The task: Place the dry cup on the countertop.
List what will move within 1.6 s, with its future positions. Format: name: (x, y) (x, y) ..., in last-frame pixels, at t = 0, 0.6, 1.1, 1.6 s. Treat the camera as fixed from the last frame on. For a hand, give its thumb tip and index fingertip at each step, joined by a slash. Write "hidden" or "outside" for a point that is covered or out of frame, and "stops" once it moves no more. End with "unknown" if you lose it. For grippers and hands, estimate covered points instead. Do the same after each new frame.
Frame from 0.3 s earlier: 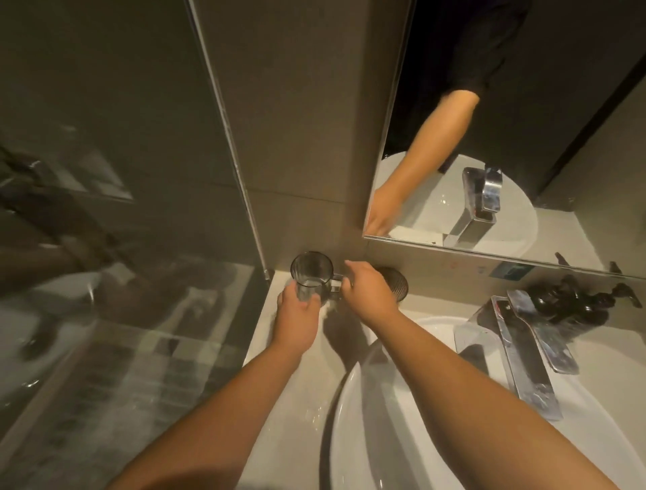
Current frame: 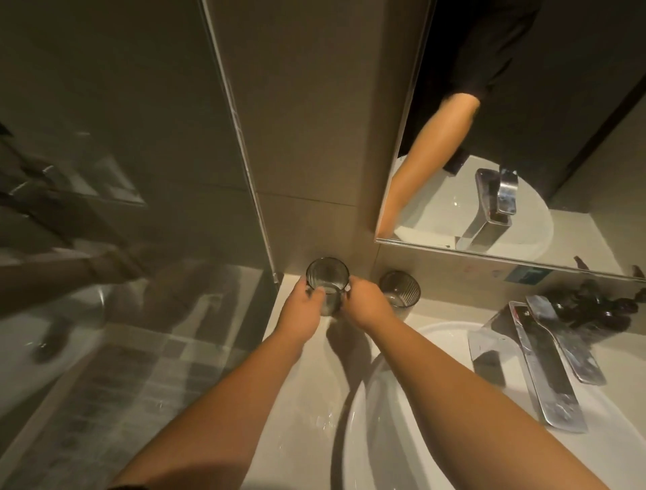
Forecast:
smoky ribbed cup with handle: (327, 282) (342, 286) stops
right hand: (348, 295)/(346, 291) (344, 303)/(354, 287) (348, 302)/(363, 287) (351, 301)/(365, 288)

